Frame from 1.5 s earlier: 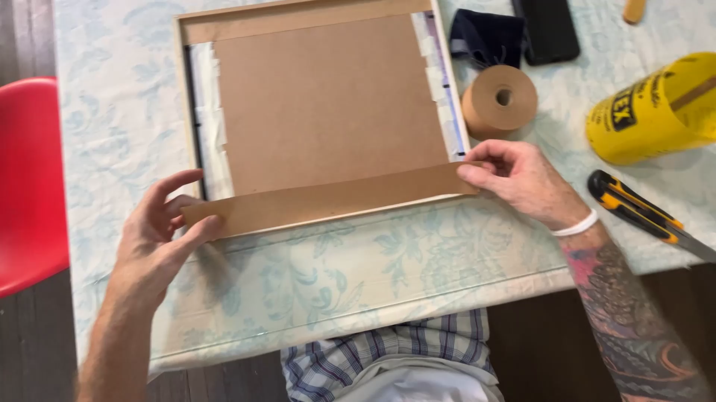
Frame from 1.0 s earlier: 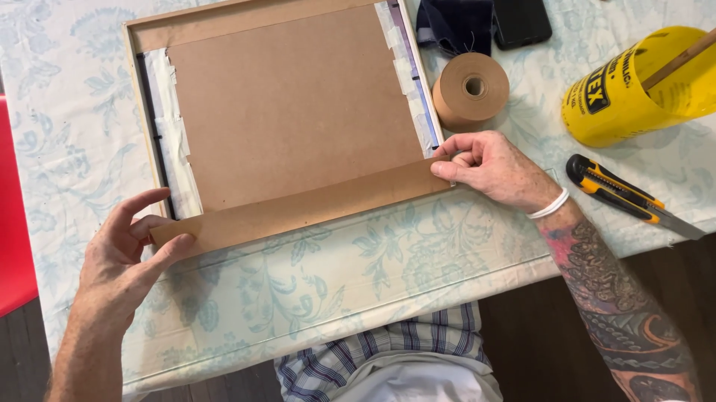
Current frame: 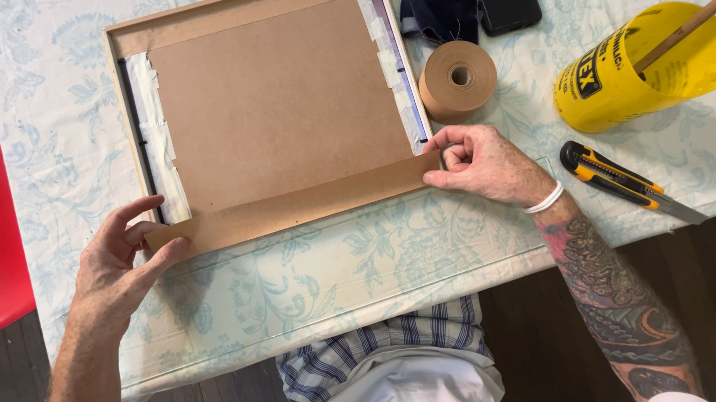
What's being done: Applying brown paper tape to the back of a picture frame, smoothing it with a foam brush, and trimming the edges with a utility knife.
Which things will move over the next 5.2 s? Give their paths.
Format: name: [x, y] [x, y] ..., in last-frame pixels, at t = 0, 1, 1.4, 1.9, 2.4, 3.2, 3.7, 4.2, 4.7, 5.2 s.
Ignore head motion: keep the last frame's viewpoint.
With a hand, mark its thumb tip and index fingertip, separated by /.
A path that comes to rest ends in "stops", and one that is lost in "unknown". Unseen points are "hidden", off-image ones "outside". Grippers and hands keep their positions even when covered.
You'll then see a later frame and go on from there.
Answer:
strip of brown paper tape: [295, 207] [294, 209] [291, 209] [293, 210] [293, 211] [293, 212] [301, 209] [340, 189] [325, 200] [314, 207]
left hand: [182, 242]/[164, 200] [182, 242]/[165, 201] [182, 241]/[164, 202] [181, 243]/[162, 200] [175, 246]/[158, 202] [181, 243]/[164, 201] [185, 244]/[165, 193] [177, 247]/[167, 203] [179, 254]/[160, 209] [180, 257]/[152, 210]
right hand: [425, 178]/[421, 161] [427, 179]/[425, 151] [448, 172]/[458, 153] [440, 177]/[455, 154] [441, 180]/[453, 156] [437, 183]/[453, 157] unknown

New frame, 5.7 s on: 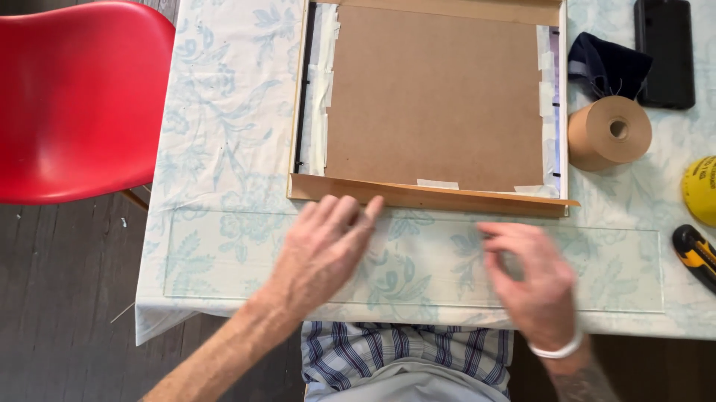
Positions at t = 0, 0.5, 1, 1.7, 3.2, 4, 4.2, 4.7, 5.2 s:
strip of brown paper tape: [431, 199] [432, 197] [431, 201] [437, 204] [477, 210] [473, 208] [463, 204] [439, 200] [414, 201]
left hand: [355, 232]/[378, 198] [404, 241]/[401, 205] [354, 237]/[339, 207] [306, 224]/[299, 199] [441, 374]/[452, 308] [337, 231]/[319, 200] [330, 225]/[315, 205] [324, 224]/[310, 204] [323, 226]/[302, 198]
right hand: [488, 250]/[488, 246] [427, 247]/[414, 223] [525, 247]/[523, 231] [554, 245]/[555, 232] [554, 342]/[516, 261] [562, 238]/[567, 222] [565, 228]/[567, 221] [551, 222]/[552, 215] [474, 216]/[473, 211]

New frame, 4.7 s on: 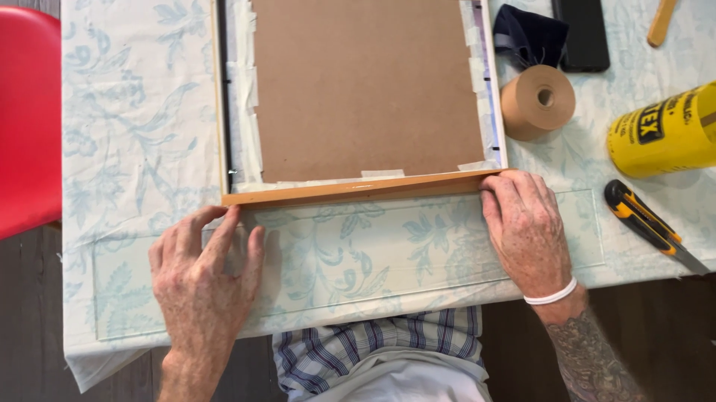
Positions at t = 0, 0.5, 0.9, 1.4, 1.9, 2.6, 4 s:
strip of brown paper tape: [364, 189] [337, 194] [322, 204] [293, 210] [330, 197] [372, 186] [325, 185]
left hand: [257, 230]/[238, 211] [257, 232]/[228, 206] [246, 232]/[218, 206] [232, 232]/[216, 220] [235, 232]/[230, 217] [245, 204]/[240, 208] [226, 202]/[220, 213]
right hand: [485, 194]/[484, 187] [411, 199]/[409, 194] [309, 210]/[305, 199] [245, 210]/[240, 203] [239, 206]/[231, 206] [445, 201]/[445, 191] [296, 214]/[289, 203]

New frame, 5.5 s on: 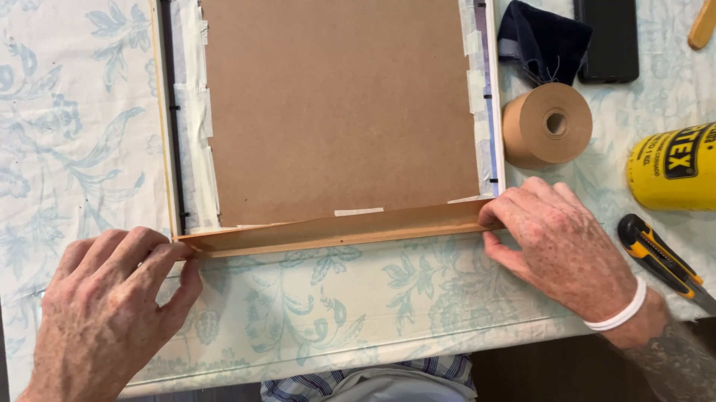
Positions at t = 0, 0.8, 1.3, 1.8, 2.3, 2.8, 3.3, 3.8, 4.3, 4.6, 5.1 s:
dark navy folded cloth: [544, 42] [544, 42] [544, 42] [544, 42] [544, 42] [544, 42] [519, 9] [350, 191] [285, 190] [185, 198] [186, 150]
left hand: [190, 257]/[178, 255] [181, 251]/[172, 261] [176, 249]/[161, 269] [177, 254]/[166, 254] [188, 255]/[184, 248] [193, 253]/[186, 254] [262, 296]/[245, 262] [295, 303]/[251, 258] [299, 299]/[247, 254] [301, 306]/[244, 251] [295, 299]/[246, 259]
right hand: [493, 231]/[495, 226] [398, 235]/[388, 230] [264, 248]/[247, 246] [231, 257]/[210, 248] [374, 240]/[372, 233] [483, 230]/[488, 217] [517, 29]/[519, 0] [351, 221]/[324, 231] [288, 231]/[265, 233] [181, 242]/[166, 247] [204, 203]/[170, 197]

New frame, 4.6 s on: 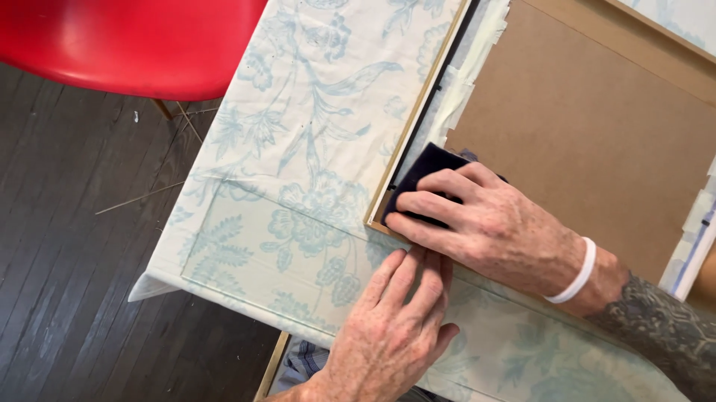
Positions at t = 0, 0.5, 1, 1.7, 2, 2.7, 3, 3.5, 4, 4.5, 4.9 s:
dark navy folded cloth: [434, 184] [467, 145] [444, 185] [688, 308] [695, 308] [697, 278] outside [677, 346] [507, 245] [469, 229] [518, 241]
left hand: [453, 327]/[446, 256] [455, 319]/[442, 263] [453, 310]/[446, 257] [470, 308]/[449, 264] [464, 310]/[446, 262] [461, 315]/[444, 266] [468, 319]/[449, 267] [466, 323]/[452, 262] [466, 326]/[441, 258] [385, 255]/[377, 217] [371, 243]/[375, 215]
right hand: [419, 224]/[398, 220] [453, 200]/[428, 178] [422, 235]/[413, 230] [677, 338]/[644, 334] [693, 340]/[672, 342] [699, 310]/[696, 328] outside [661, 363]/[646, 342] [479, 271]/[465, 265] [442, 259]/[428, 253] [505, 278]/[475, 263]

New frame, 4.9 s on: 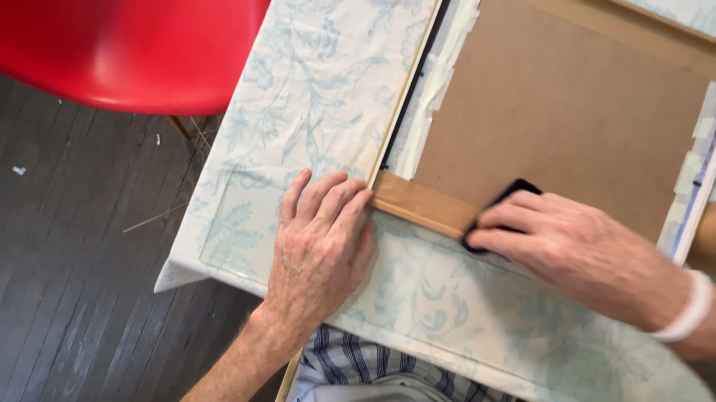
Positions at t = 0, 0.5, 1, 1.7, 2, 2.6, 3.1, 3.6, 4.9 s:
dark navy folded cloth: [506, 210] [432, 154] [424, 150] [431, 149] [467, 171] [661, 258] outside [712, 270] [423, 156]
left hand: [368, 218]/[370, 191] [369, 188]/[369, 190] [366, 189]/[367, 200] [367, 198]/[368, 206] [359, 202]/[366, 211] [368, 200]/[374, 206] [362, 210]/[361, 212] [355, 207]/[354, 213] [368, 205]/[369, 208]
right hand: [494, 242]/[466, 232] [411, 198]/[393, 193] [388, 182]/[381, 185] [390, 197]/[379, 191] [439, 220]/[424, 215] [638, 283]/[610, 286] outside/[693, 287] [680, 300]/[656, 296] [395, 208]/[390, 201]

